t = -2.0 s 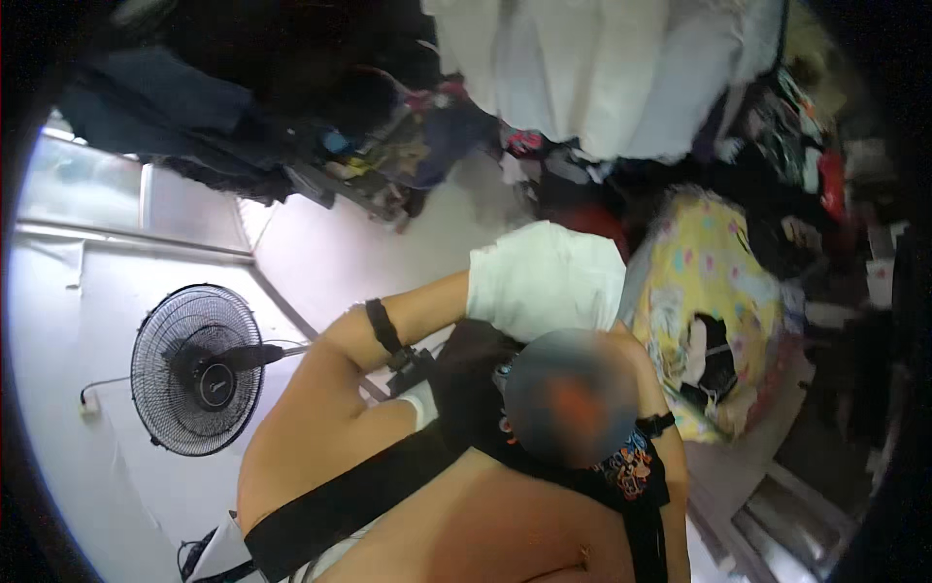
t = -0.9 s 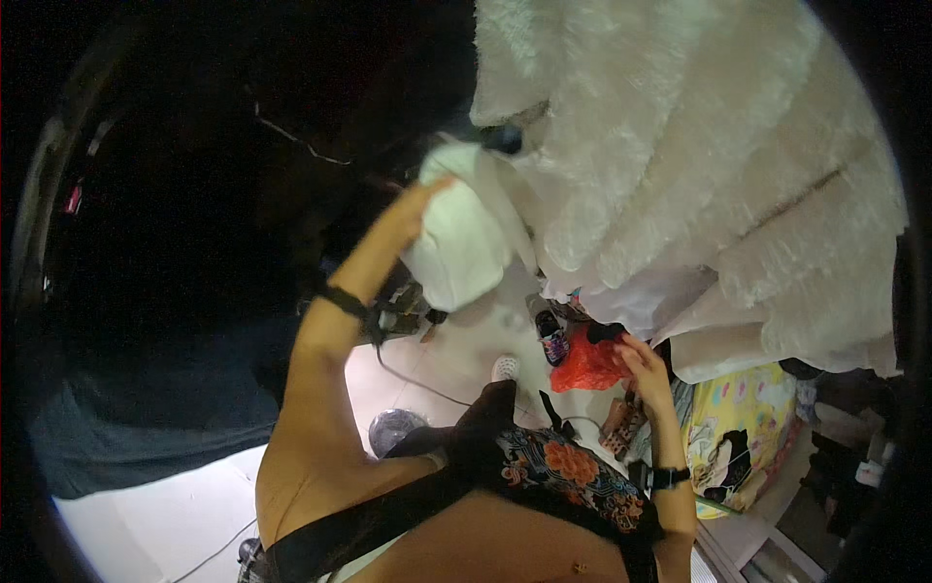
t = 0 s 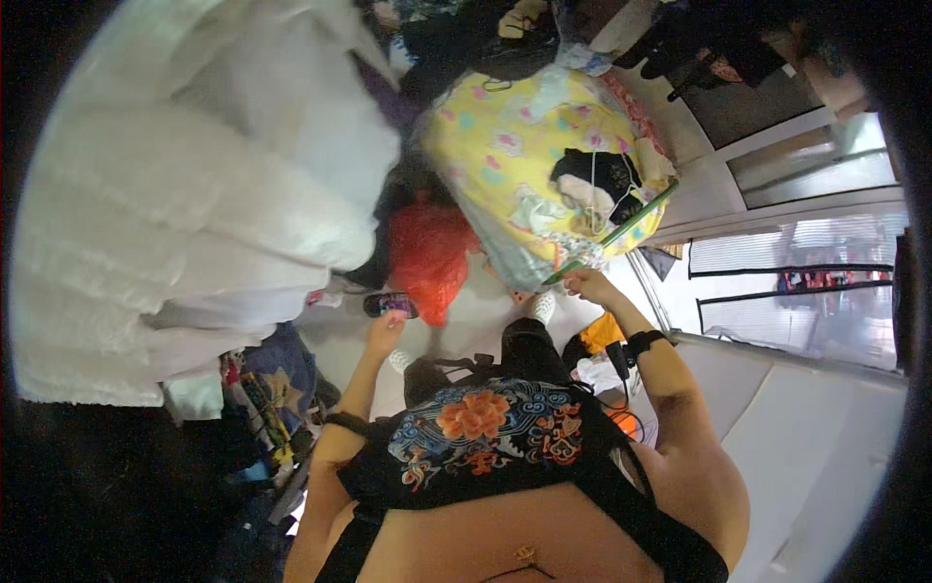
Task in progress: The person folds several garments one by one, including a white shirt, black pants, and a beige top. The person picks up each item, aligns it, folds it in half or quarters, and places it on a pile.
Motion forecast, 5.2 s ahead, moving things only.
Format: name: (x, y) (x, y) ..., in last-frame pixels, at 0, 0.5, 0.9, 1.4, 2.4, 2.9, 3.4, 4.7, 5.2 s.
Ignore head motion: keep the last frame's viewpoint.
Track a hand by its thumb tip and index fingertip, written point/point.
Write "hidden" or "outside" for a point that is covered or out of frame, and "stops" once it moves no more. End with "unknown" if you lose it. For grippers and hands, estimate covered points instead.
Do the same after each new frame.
black pants: (444, 51) (444, 51) (444, 51) (444, 51) (474, 62) (487, 33) (529, 49) (776, 246) (755, 318)
black plastic bag: (517, 44) (517, 44) (517, 44) (533, 45) (577, 169) (570, 126) (548, 128) stops
beige top: (521, 19) (521, 19) (521, 19) (522, 27) (571, 193) (561, 151) (555, 145) stops
left hand: (412, 330)/(413, 324) (526, 260)/(514, 243) (517, 192)/(493, 156) (517, 197)/(496, 162) (470, 127)/(456, 108) (516, 110)/(513, 98) (560, 158)/(563, 168) (723, 277)/(669, 211) (691, 341)/(640, 249)
right hand: (576, 287)/(572, 284) (599, 221)/(594, 216) (586, 164)/(578, 153) (510, 81)/(508, 69) (659, 199)/(655, 191) (618, 138)/(611, 126) (588, 110)/(576, 113) (792, 178)/(778, 155) (785, 263)/(759, 210)

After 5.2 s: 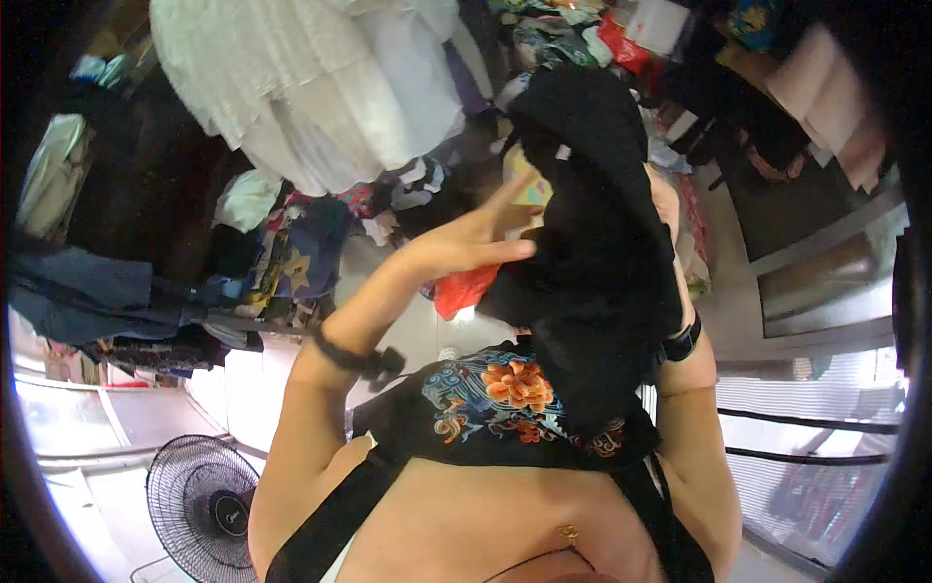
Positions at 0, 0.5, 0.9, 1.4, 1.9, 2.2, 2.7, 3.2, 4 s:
black pants: (590, 240) (593, 218) (557, 204) (534, 155) (497, 156) (531, 171) (521, 218) (421, 312) (444, 287)
left hand: (528, 247)/(526, 183) (524, 223)/(529, 191) (446, 112)/(452, 104) (379, 34)/(392, 6) (323, 57)/(313, 38) (441, 109)/(440, 82) (470, 214)/(489, 220) (426, 264)/(447, 240) (417, 255)/(415, 257)
right hand: (628, 190)/(611, 150) (623, 218)/(597, 143) (663, 218)/(689, 153) (679, 156)/(677, 124) (650, 114)/(639, 92) (564, 42)/(539, 37) (553, 115)/(562, 104) (444, 268)/(456, 261) (436, 256)/(445, 249)

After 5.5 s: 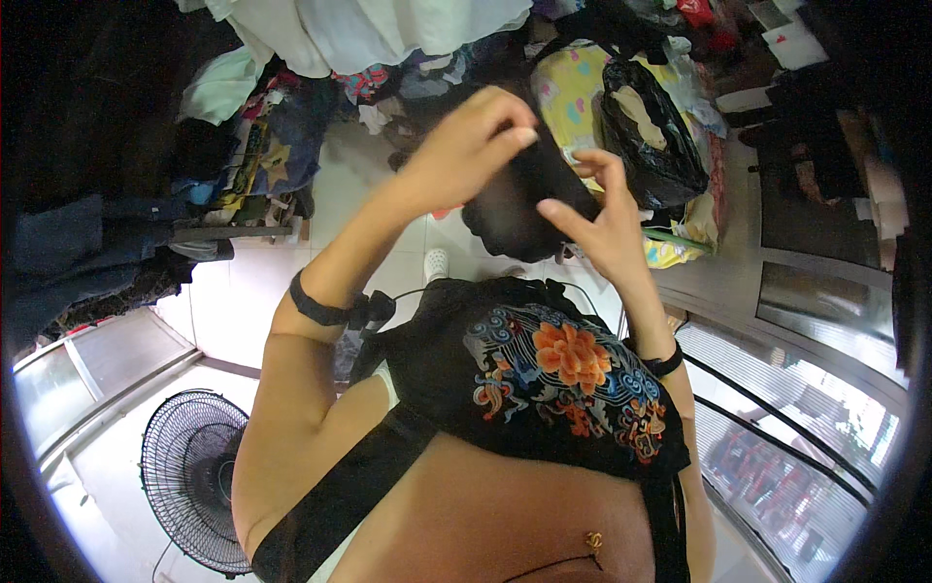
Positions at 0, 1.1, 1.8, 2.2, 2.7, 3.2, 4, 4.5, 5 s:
black pants: (521, 201) (533, 187) (502, 185) (442, 200) (434, 171) (501, 181) (531, 210) (536, 205) (522, 197)
left hand: (525, 138)/(518, 131) (531, 139)/(531, 128) (497, 126)/(472, 106) (470, 129)/(440, 116) (436, 82)/(409, 96) (523, 108)/(518, 109) (554, 157)/(543, 143) (562, 151)/(551, 143) (550, 152)/(546, 148)
right hand: (553, 193)/(579, 168) (577, 199)/(592, 209) (603, 119)/(580, 114) (487, 142)/(467, 122) (498, 127)/(492, 102) (545, 126)/(552, 104) (579, 174)/(578, 156) (576, 167)/(580, 153) (561, 175)/(567, 152)

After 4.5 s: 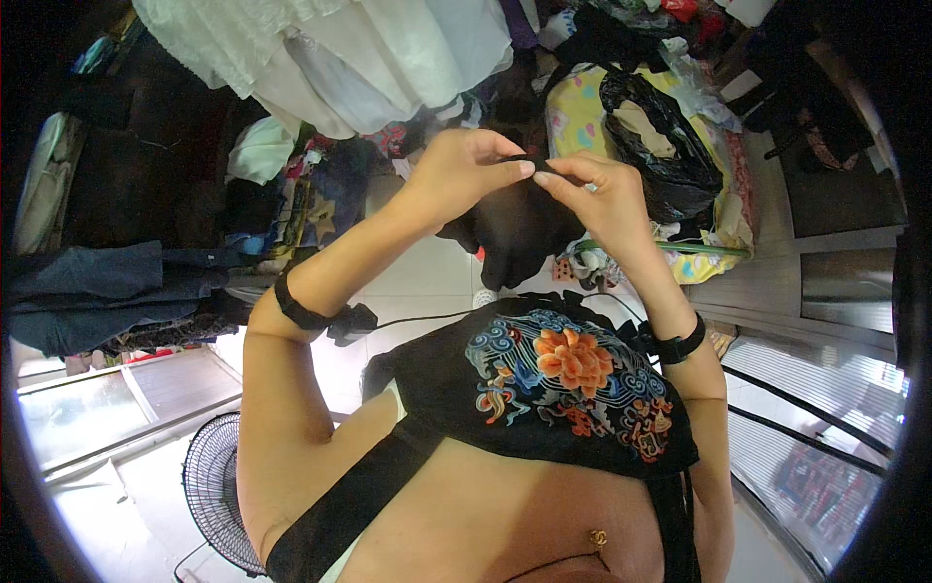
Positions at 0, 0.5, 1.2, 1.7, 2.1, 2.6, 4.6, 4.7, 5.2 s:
black pants: (515, 226) (507, 222) (548, 225) (562, 145) (563, 113) (524, 124) (450, 147) (429, 140) (319, 141)
left hand: (528, 172)/(522, 168) (524, 175)/(524, 173) (427, 222)/(419, 195) (406, 81)/(397, 64) (385, 35)/(381, 33) outside (376, 105)/(372, 81) (346, 147)/(353, 133) (458, 251)/(477, 248)
right hand: (545, 184)/(550, 170) (539, 195)/(544, 173) (650, 227)/(665, 201) (735, 116)/(738, 105) (763, 89)/(763, 80) (710, 29)/(694, 25) (442, 77)/(445, 73) (407, 81)/(413, 81) (290, 50)/(299, 56)

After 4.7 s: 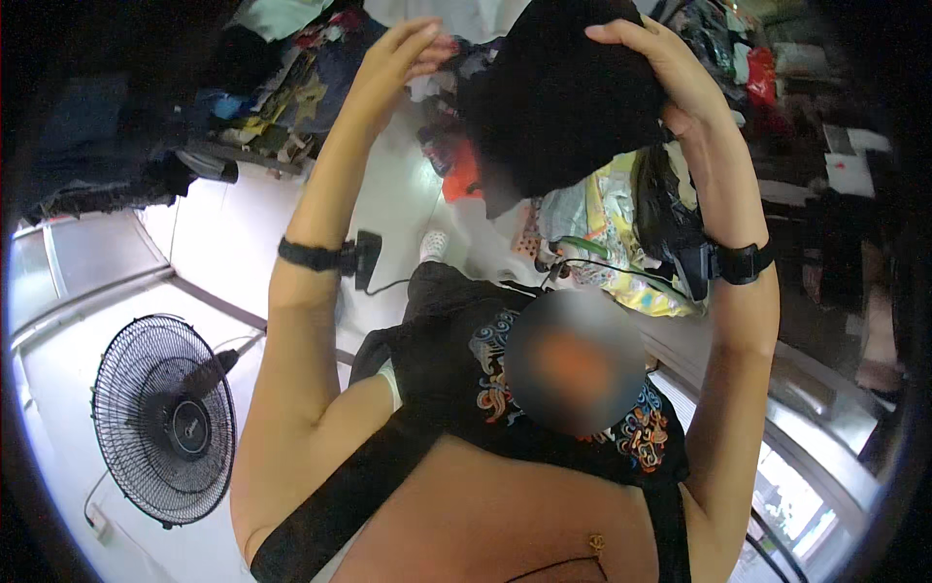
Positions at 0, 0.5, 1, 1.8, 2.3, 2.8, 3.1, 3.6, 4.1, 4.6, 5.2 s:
black pants: (565, 99) (488, 22) (519, 154) (582, 203) (528, 162) (269, 32) (203, 32) (203, 57) (191, 63) (181, 60) hidden
black plastic bag: (667, 201) (667, 201) (667, 201) (667, 201) (667, 201) (667, 201) (667, 201) (667, 201) (667, 201) (631, 180) (615, 188)
beige top: (681, 178) (681, 178) (681, 178) (681, 178) (681, 178) (681, 178) (681, 178) (681, 178) (681, 178) (681, 178) (637, 194)
left hand: (434, 41)/(440, 29) (473, 201)/(488, 204) (384, 117)/(402, 107) (547, 141)/(566, 127) (477, 194)/(484, 184) (346, 90)/(355, 95) (224, 71)/(233, 70) (223, 65)/(210, 65) (222, 90)/(207, 83) (318, 113)/(321, 106) (631, 128)/(635, 128)
right hand: (596, 33)/(583, 30) outside (732, 272)/(722, 248) (631, 190)/(599, 185) (567, 148)/(556, 144) (348, 51)/(351, 68) (343, 66)/(341, 77) (422, 150)/(421, 154) (411, 150)/(412, 150) (602, 198)/(623, 185) (636, 289)/(638, 283)

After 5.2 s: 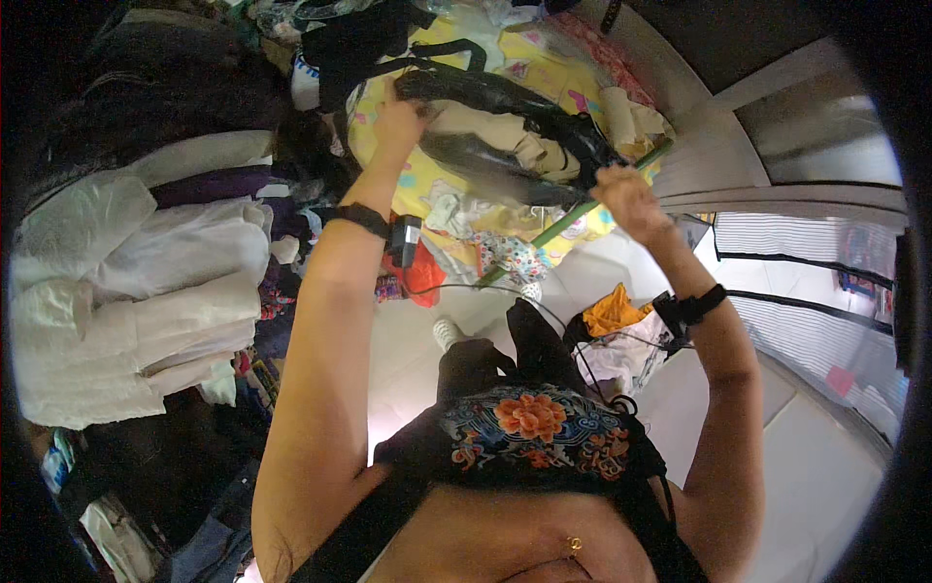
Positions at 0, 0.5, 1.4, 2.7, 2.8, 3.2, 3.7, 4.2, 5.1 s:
black plastic bag: (502, 138) (517, 136) (484, 161) (470, 165) (473, 167) (467, 174) (457, 170) (512, 156) (494, 155)
beige top: (502, 138) (499, 143) (501, 198) (530, 207) (520, 216) (514, 221) (500, 224) (499, 209) (499, 209)
dark navy garment: hidden hidden (491, 150) (521, 124) (526, 130) (525, 138) (512, 145) (489, 132) outside
left hand: (424, 115)/(427, 108) (396, 166)/(380, 100) (398, 191)/(354, 134) (416, 174)/(374, 112) (424, 174)/(383, 112) (423, 181)/(381, 120) (412, 177)/(367, 120) (413, 147)/(374, 88) (424, 157)/(384, 116)
right hand: (605, 200)/(601, 193) (642, 92)/(627, 55) (531, 214)/(509, 192) (608, 116)/(593, 112) (620, 126)/(600, 120) (610, 132)/(590, 128) (583, 130)/(570, 125) (504, 174)/(499, 124) unknown

